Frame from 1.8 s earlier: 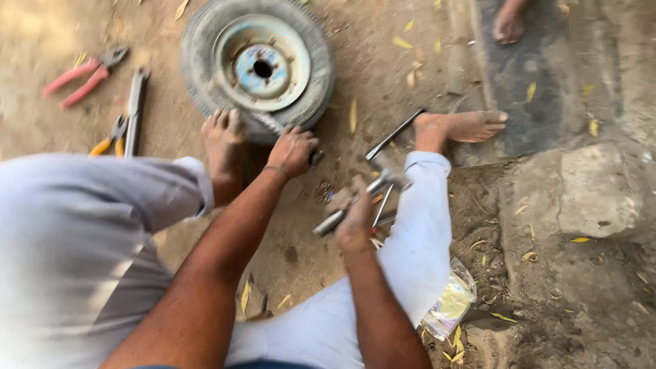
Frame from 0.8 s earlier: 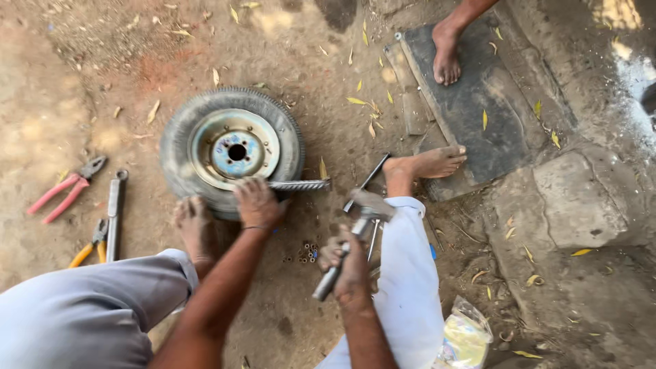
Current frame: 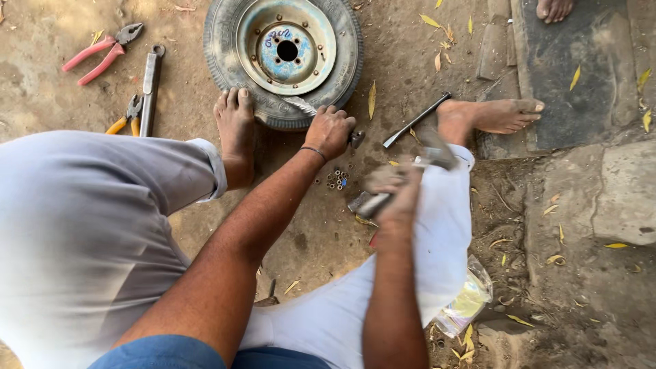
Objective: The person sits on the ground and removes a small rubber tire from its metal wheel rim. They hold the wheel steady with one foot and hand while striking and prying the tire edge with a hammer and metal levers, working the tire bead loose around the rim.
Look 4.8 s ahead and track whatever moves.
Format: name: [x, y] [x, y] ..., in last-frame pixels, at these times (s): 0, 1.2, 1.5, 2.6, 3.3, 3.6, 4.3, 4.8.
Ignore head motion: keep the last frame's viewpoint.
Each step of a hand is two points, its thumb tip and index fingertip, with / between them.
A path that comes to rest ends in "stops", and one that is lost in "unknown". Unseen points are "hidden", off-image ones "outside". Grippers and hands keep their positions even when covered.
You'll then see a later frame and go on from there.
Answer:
metal-handled hammer: [408, 176] [363, 182] [392, 188] [335, 159] [394, 164] [421, 221] [377, 160] [400, 180]
ribbed steel chisel bar: [323, 119] [295, 122] [295, 125] [338, 108] [331, 111] [329, 103] [323, 122] [326, 99]
left hand: [348, 134]/[346, 132] [316, 157]/[317, 152] [303, 140]/[308, 139] [354, 126]/[352, 116] [345, 131]/[343, 122] [354, 105]/[335, 105] [333, 148]/[336, 135] [349, 106]/[339, 103]
right hand: [406, 164]/[406, 183] [363, 158]/[361, 174] [394, 159]/[392, 180] [321, 175]/[330, 174] [366, 153]/[370, 167] [389, 180]/[386, 188] [354, 148]/[359, 164] [368, 157]/[374, 173]

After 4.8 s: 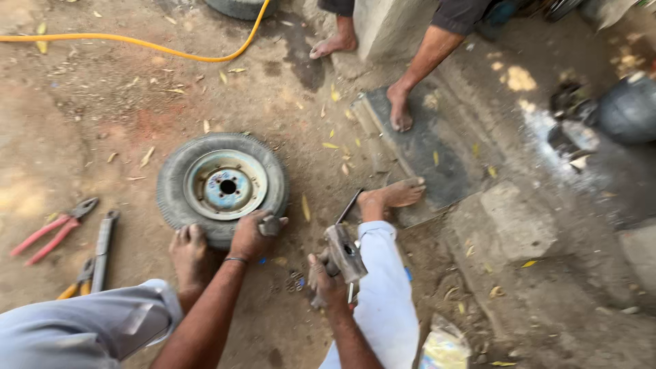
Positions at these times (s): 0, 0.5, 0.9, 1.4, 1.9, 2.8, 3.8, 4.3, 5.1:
metal-handled hammer: [336, 264] [337, 299] [334, 270] [281, 270] [270, 310] [288, 340] stops
ribbed steel chisel bar: [264, 221] [268, 235] [261, 232] [257, 233] [256, 245] [252, 258] [304, 265] [276, 312] [270, 313]
left hand: [284, 221]/[276, 222] [278, 245]/[278, 225] [279, 229]/[273, 227] [271, 237]/[278, 223] [258, 251]/[263, 246] [260, 258]/[263, 250] [294, 265]/[288, 244] [240, 232]/[247, 217] [267, 236]/[270, 191]
right hand: [309, 256]/[318, 267] [304, 256]/[310, 255] [310, 269]/[313, 257] [275, 276]/[286, 272] [282, 320]/[285, 312] [277, 283]/[283, 280] [289, 287]/[301, 287] [279, 323]/[283, 309] [256, 326]/[274, 308]

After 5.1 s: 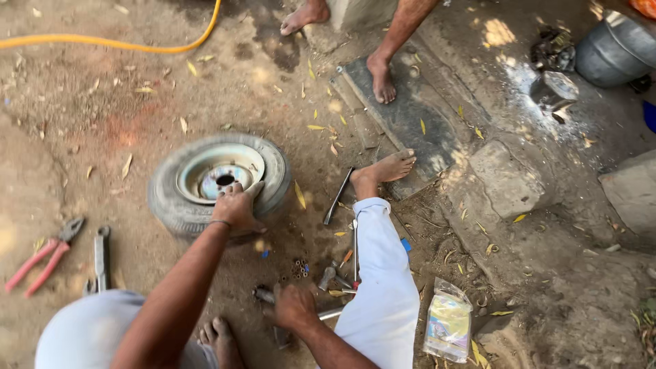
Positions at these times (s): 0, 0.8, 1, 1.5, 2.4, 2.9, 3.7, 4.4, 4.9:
small wheel with rubber tire: [220, 184] [187, 179] [184, 189] [166, 193] [183, 179] [181, 185] stops
smooth metal tire lever: [338, 196] [338, 196] [338, 196] [338, 196] [338, 196] [338, 196] [295, 184] [255, 226] [267, 217]
left hand: [265, 228]/[260, 183] [107, 152]/[106, 176] [84, 185]/[114, 202] [202, 167]/[184, 158] [233, 225]/[225, 218] [243, 238]/[241, 228] [266, 205]/[254, 198] [268, 223]/[269, 231] [294, 225]/[283, 226]
right hand: [267, 313]/[282, 294] [268, 311]/[284, 295] [264, 310]/[282, 296] [270, 312]/[285, 295] [275, 301]/[282, 279] [324, 228]/[330, 230] [299, 204]/[296, 212] [291, 301]/[298, 293] [299, 320]/[302, 296]

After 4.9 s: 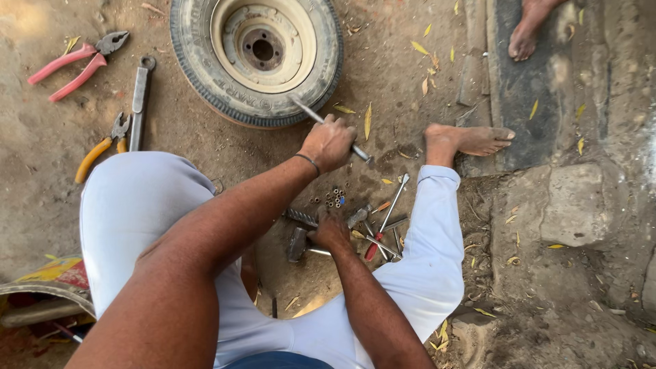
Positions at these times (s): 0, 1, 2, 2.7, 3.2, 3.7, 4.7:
metal-handled hammer: [313, 248] [310, 251] [350, 208] [384, 222] [380, 200] [465, 201] [380, 193]
smooth metal tire lever: [330, 128] hidden [320, 112] [325, 124] [322, 116] [333, 127] [326, 121]
right hand: [311, 237]/[321, 216] [310, 250]/[320, 241] [339, 194]/[350, 195] [353, 185]/[353, 190] [472, 120]/[476, 113] [468, 168]/[458, 163] [385, 167]/[380, 178]

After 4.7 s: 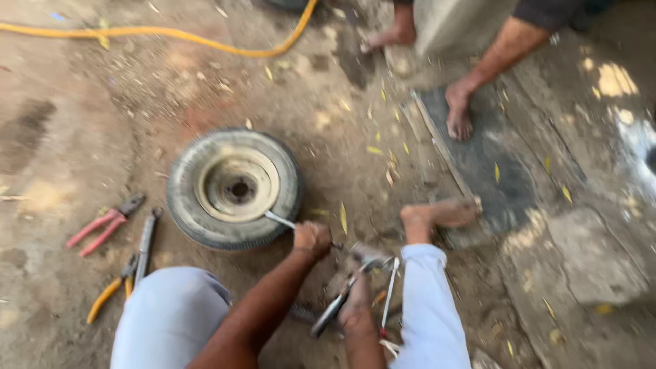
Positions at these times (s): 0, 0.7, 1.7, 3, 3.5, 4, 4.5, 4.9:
metal-handled hammer: [346, 287] [310, 295] [286, 303] [291, 304] [290, 318] [317, 334] [529, 285] [377, 283]
left hand: [324, 237]/[321, 240] [316, 243]/[321, 225] [322, 270]/[322, 252] [288, 271]/[284, 256] [303, 239]/[313, 219] [317, 232]/[317, 222] [326, 222]/[325, 226] [317, 226]/[317, 231]
right hand: [361, 261]/[359, 272] [303, 279]/[304, 288] [296, 324]/[298, 310] [303, 315]/[302, 302] [310, 309]/[313, 305] [399, 256]/[400, 253] [513, 268]/[501, 273] [386, 260]/[383, 267]

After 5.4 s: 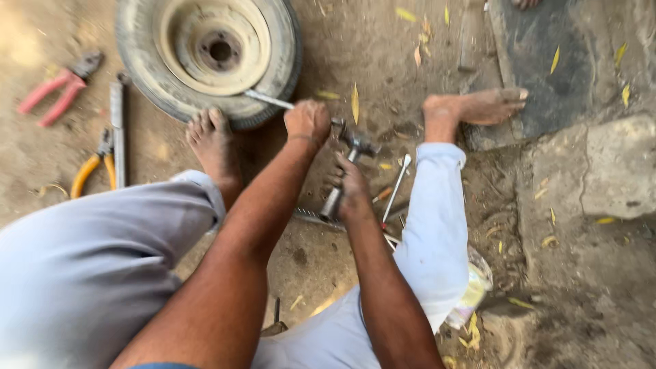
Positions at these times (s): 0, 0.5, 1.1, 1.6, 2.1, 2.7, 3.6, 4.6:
small wheel with rubber tire: [210, 46] [206, 36] [229, 42] stops
metal-handled hammer: [344, 172] [416, 205] [418, 202] [411, 194] [407, 188] [398, 186] [389, 185] [443, 168]
ribbed steel chisel bar: [320, 219] [320, 219] [320, 219] [323, 215] [346, 215] [339, 146] [325, 131] [301, 81]
smooth metal tire lever: [294, 108] [339, 66] stops
left hand: [319, 113]/[321, 115] [265, 119]/[242, 73] [317, 120]/[306, 83] [305, 202]/[308, 196] [329, 212]/[332, 205] [336, 145]/[331, 141] [337, 133]/[340, 122] [330, 80]/[325, 76]
right hand: [341, 155]/[342, 166] [410, 187]/[407, 195] [420, 184]/[413, 195] [416, 175]/[408, 186] [413, 167]/[406, 182] [399, 168]/[395, 184] [387, 171]/[382, 183] [413, 164]/[419, 168]

